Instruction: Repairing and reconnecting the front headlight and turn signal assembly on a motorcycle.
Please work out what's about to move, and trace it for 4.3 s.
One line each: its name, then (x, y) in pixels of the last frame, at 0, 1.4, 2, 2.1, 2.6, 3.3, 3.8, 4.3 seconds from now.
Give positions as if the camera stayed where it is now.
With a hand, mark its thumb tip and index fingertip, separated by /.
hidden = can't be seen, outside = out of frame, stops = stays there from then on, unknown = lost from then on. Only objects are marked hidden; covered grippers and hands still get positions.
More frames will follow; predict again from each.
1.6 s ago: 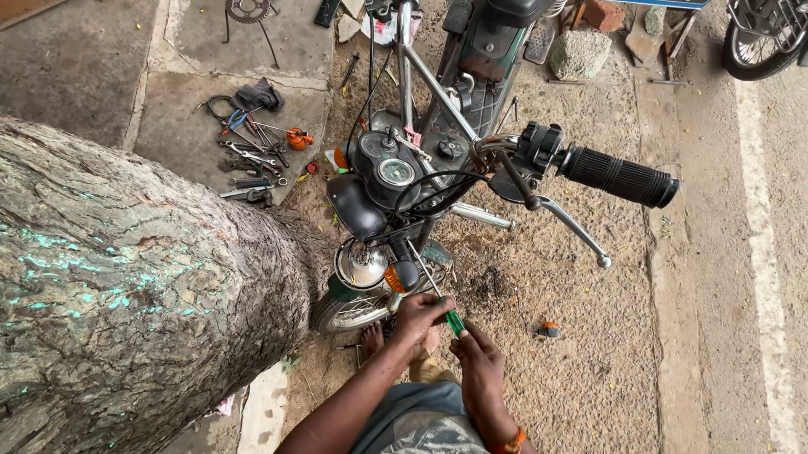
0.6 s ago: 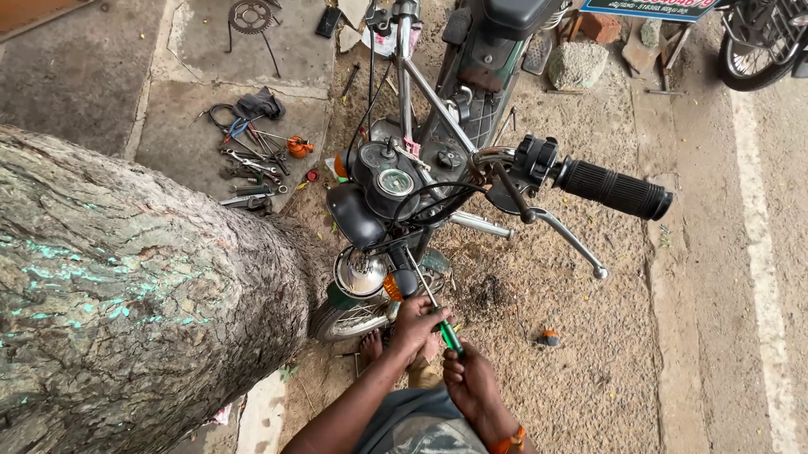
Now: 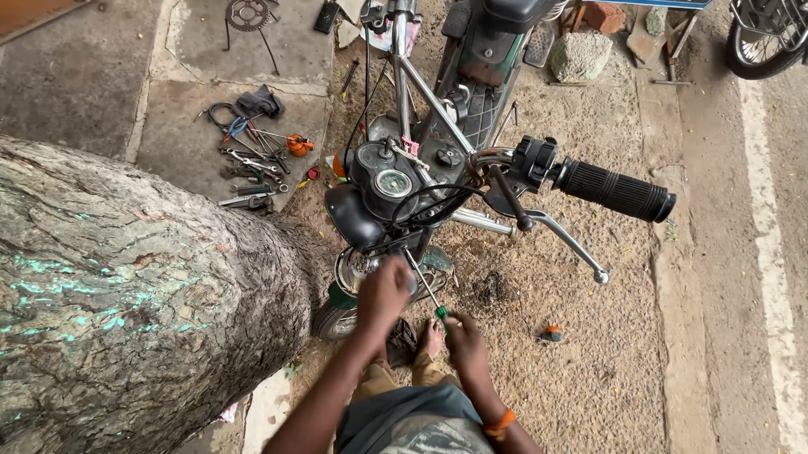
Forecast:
green-handled screwdriver: (436, 303) (445, 300) (437, 298) (437, 300) (445, 292) (614, 280) (613, 233) (671, 160)
motorcycle handlebar and headlight housing assembly: (383, 193) (383, 193) (383, 193) (383, 193) (383, 193) (383, 193) (383, 206) (435, 246)
left hand: (411, 274)/(403, 265) (395, 253)/(409, 233) (395, 254)/(407, 236) (396, 256)/(408, 236) (395, 249)/(407, 230) (349, 252)/(338, 234) (356, 258)/(344, 234) (461, 320)/(434, 297)
right hand: (452, 322)/(444, 318) (444, 310)/(448, 310) (442, 306)/(444, 304) (443, 307)/(443, 304) (442, 304)/(449, 298) (596, 298)/(588, 288) (605, 224)/(606, 220) (662, 159)/(645, 165)

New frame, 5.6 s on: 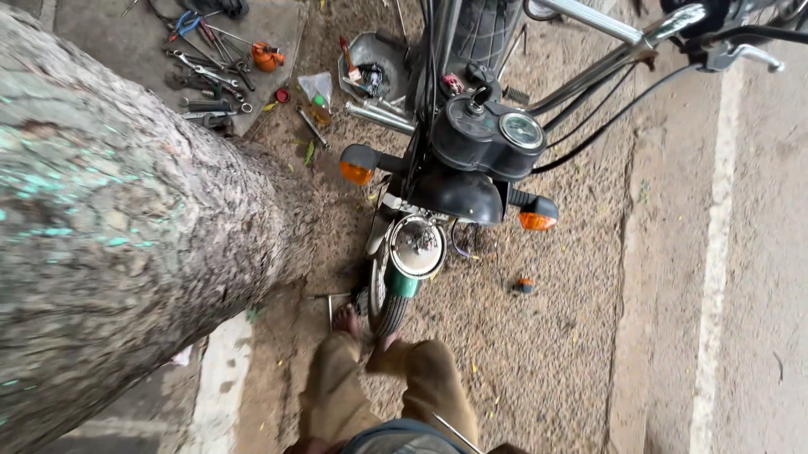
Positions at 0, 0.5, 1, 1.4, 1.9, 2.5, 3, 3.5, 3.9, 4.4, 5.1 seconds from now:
black turn signal wire: hidden (488, 203) (488, 203) (488, 203) (482, 209) (498, 193) (500, 196) (491, 207) (485, 195) (485, 191) (491, 186)
headlight wiring bundle: hidden (479, 171) (479, 171) (479, 171) (474, 165) (485, 162) (485, 163) (486, 156) (481, 160) (481, 164) (482, 171)
left hand: (348, 420)/(327, 436) (428, 281)/(413, 268) (434, 279)/(423, 275) (428, 257)/(423, 250) (465, 211)/(462, 202) (476, 203)/(476, 198) (470, 201)/(475, 199) (468, 199)/(473, 190) (471, 203)/(473, 197) (471, 207)/(471, 204) (474, 215)/(475, 213)

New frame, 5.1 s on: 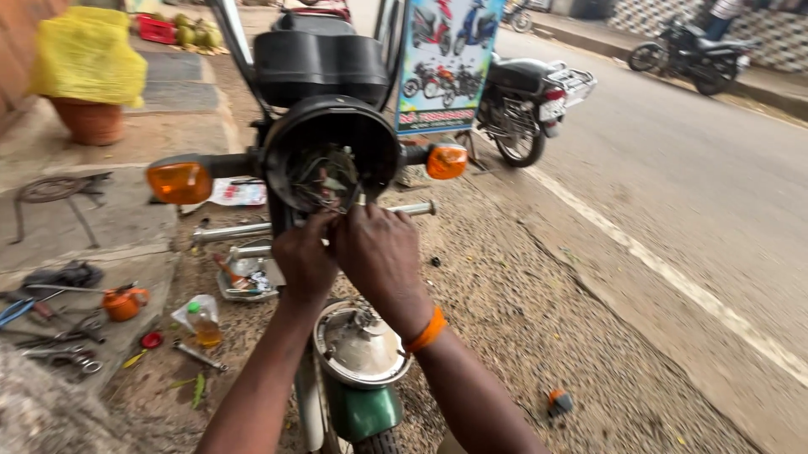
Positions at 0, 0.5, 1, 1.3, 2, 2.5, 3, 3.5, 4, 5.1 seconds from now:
black turn signal wire: (353, 202) (356, 201) (345, 192) (331, 196) (329, 195) (352, 203) (356, 191) (362, 190) (357, 187) (353, 181)
headlight wiring bundle: (326, 180) (330, 179) (321, 174) (309, 180) (310, 174) (326, 172) (332, 163) (334, 159) stops
left hand: (339, 217)/(335, 208) (340, 217)/(334, 208) (326, 215)/(327, 199) (322, 211)/(319, 201) (322, 209)/(317, 199) (311, 184)/(307, 167) (314, 183)/(321, 174) (342, 190)/(351, 171) (329, 167)/(326, 168) (333, 172)/(332, 172)
right hand: (343, 217)/(356, 220) (345, 227)/(356, 214) (336, 220)/(339, 202) (330, 218)/(335, 198) (325, 217)/(334, 194) (381, 210)/(387, 200) (378, 203)/(380, 192) (378, 200)/(372, 187) (360, 198)/(363, 180) (360, 185)/(364, 178)

